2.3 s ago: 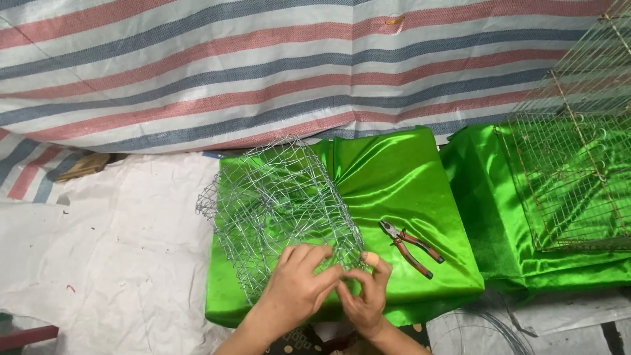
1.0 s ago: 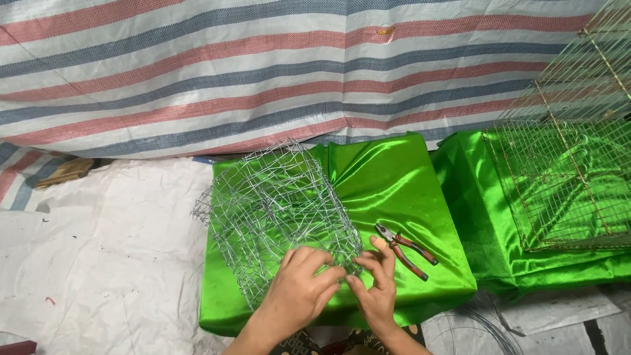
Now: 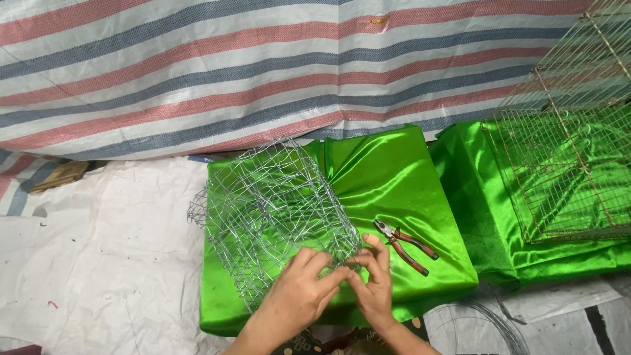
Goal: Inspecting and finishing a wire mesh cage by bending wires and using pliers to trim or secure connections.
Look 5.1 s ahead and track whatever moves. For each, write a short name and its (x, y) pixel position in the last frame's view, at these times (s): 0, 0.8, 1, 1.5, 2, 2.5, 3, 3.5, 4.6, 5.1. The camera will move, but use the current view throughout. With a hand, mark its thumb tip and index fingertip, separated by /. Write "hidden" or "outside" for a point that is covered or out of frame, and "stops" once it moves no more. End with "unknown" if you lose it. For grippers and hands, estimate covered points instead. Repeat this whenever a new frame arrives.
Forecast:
silver wire mesh cage: (277, 219) (278, 228) stops
red-handled pliers: (400, 243) (400, 243) (400, 243) (400, 243) (400, 243) (400, 243) (400, 243) (400, 242) (382, 303) (379, 305)
left hand: (341, 284)/(347, 268) (337, 292)/(345, 277) outside/(350, 349) (356, 328)/(354, 309) (347, 335)/(340, 312) (357, 334)/(338, 296) (364, 324)/(348, 291) (363, 328)/(340, 279) (363, 325)/(339, 274) (360, 319)/(344, 275)
right hand: (345, 270)/(346, 262) (357, 290)/(359, 279) (362, 289)/(363, 281) (368, 284)/(374, 270) (359, 284)/(369, 265) (346, 285)/(359, 262) (346, 282)/(352, 275) (393, 261)/(403, 248) (391, 325)/(385, 303) (388, 324)/(389, 305)

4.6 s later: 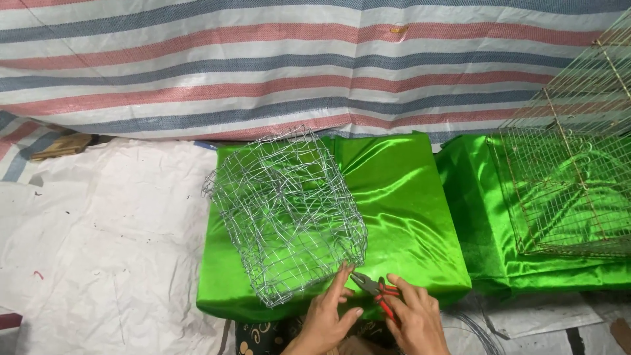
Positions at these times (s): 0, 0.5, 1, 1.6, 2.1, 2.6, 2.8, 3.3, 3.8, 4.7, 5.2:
red-handled pliers: (381, 293) (379, 294) (379, 290) (383, 291) (379, 311) (379, 311) (379, 307) (380, 310) (409, 256) stops
left hand: (362, 311)/(343, 260) (359, 305)/(346, 262) (357, 295)/(352, 266) (353, 295)/(343, 261) (357, 295)/(351, 266) (356, 296)/(351, 267) (358, 297)/(350, 264) (359, 296)/(355, 265) (343, 308)/(334, 291) (358, 306)/(344, 291) (349, 303)/(340, 285)
right hand: (386, 317)/(382, 295) (384, 315)/(387, 297) (385, 305)/(391, 298) (395, 311)/(391, 296) (394, 330)/(386, 330) (393, 328)/(382, 330) (392, 327)/(367, 310) (392, 329)/(386, 332) (408, 282)/(414, 267) (359, 276)/(359, 262) (351, 290)/(349, 277)

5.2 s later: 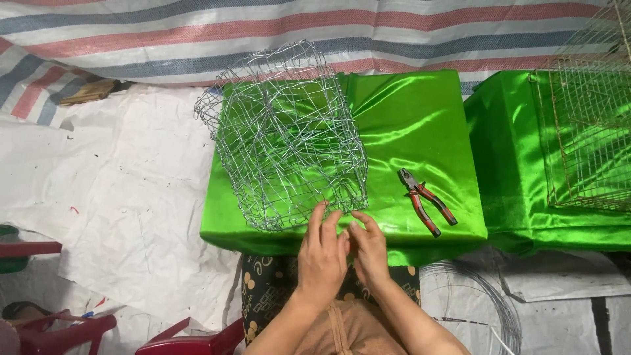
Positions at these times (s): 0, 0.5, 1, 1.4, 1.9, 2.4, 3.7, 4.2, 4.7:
silver wire mesh cage: (288, 137) (290, 136) (290, 137) (289, 137) (290, 137) (291, 138) (302, 140) (296, 140) (288, 140)
left hand: (345, 233)/(336, 213) (347, 226)/(341, 201) (351, 211)/(346, 198) (347, 204)/(346, 201) (345, 201)/(345, 202) (308, 245)/(304, 226) (319, 230)/(318, 234) (320, 232)/(317, 225) (313, 251)/(312, 236)
right hand: (351, 225)/(351, 213) (360, 203)/(337, 193) (348, 202)/(328, 199) (342, 202)/(324, 197) (335, 208)/(321, 198) (349, 213)/(339, 203) (365, 219)/(378, 200) (369, 217)/(375, 203) (352, 217)/(358, 206)

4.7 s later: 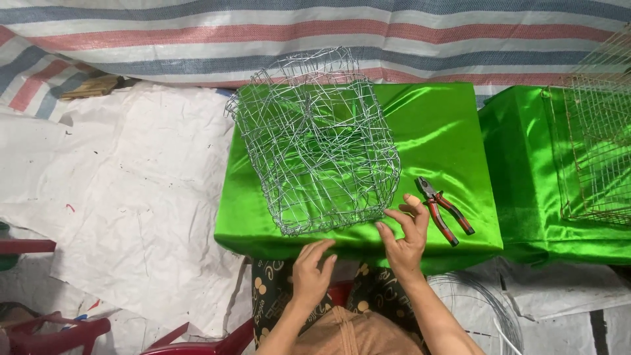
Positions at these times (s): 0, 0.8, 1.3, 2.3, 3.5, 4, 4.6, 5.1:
left hand: (335, 256)/(334, 240) (337, 237)/(334, 230) (299, 235)/(279, 212) (336, 225)/(339, 184) (347, 208)/(355, 193) (349, 207)/(354, 194) (352, 210)/(358, 192) (351, 217)/(373, 183)
right hand: (379, 223)/(386, 211) (362, 211)/(388, 198) (367, 216)/(385, 198) (381, 203)/(390, 192) (359, 204)/(373, 193) (361, 205)/(368, 199) (377, 200)/(381, 189) (384, 203)/(387, 191)

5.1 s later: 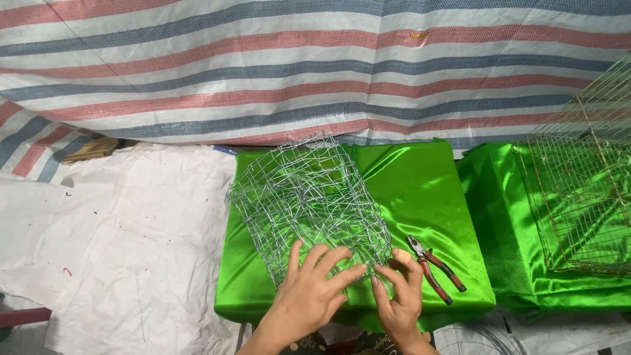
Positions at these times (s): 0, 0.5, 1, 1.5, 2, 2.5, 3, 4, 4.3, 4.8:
silver wire mesh cage: (311, 213) (310, 213) (310, 213) (310, 212) (312, 219) (312, 219) (312, 219) (312, 232) (313, 237) (308, 231)
left hand: (345, 298)/(362, 267) (349, 295)/(355, 258) (350, 302)/(363, 266) (347, 301)/(361, 267) (283, 283)/(266, 249) (268, 308)/(250, 278) (293, 321)/(281, 301) (263, 293)/(237, 270) (279, 294)/(242, 264) (341, 331)/(335, 312)
right hand: (375, 277)/(377, 266) (374, 277)/(373, 268) (374, 278)/(374, 268) (379, 264)/(389, 252) (398, 259)/(402, 242) (394, 280)/(401, 259) (393, 295)/(387, 313) (384, 258)/(383, 249) (376, 278)/(386, 261) (368, 279)/(371, 278)

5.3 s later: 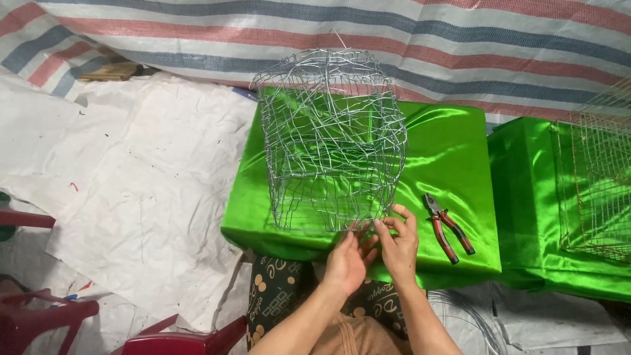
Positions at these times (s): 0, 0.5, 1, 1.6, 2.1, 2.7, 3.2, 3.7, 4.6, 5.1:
left hand: (351, 231)/(362, 224) (352, 229)/(358, 222) (355, 232)/(361, 229) (356, 236)/(353, 227) (358, 238)/(354, 228) (351, 235)/(359, 233) (360, 240)/(362, 235) (361, 243)/(359, 233) (364, 245)/(365, 242) (362, 246)/(362, 241)
right hand: (378, 222)/(379, 226) (376, 221)/(377, 224) (377, 220)/(378, 225) (376, 222)/(375, 225) (378, 234)/(382, 225) (372, 241)/(378, 232) (367, 244)/(375, 237) (363, 246)/(390, 228) (363, 255)/(373, 245) (395, 251)/(390, 248)

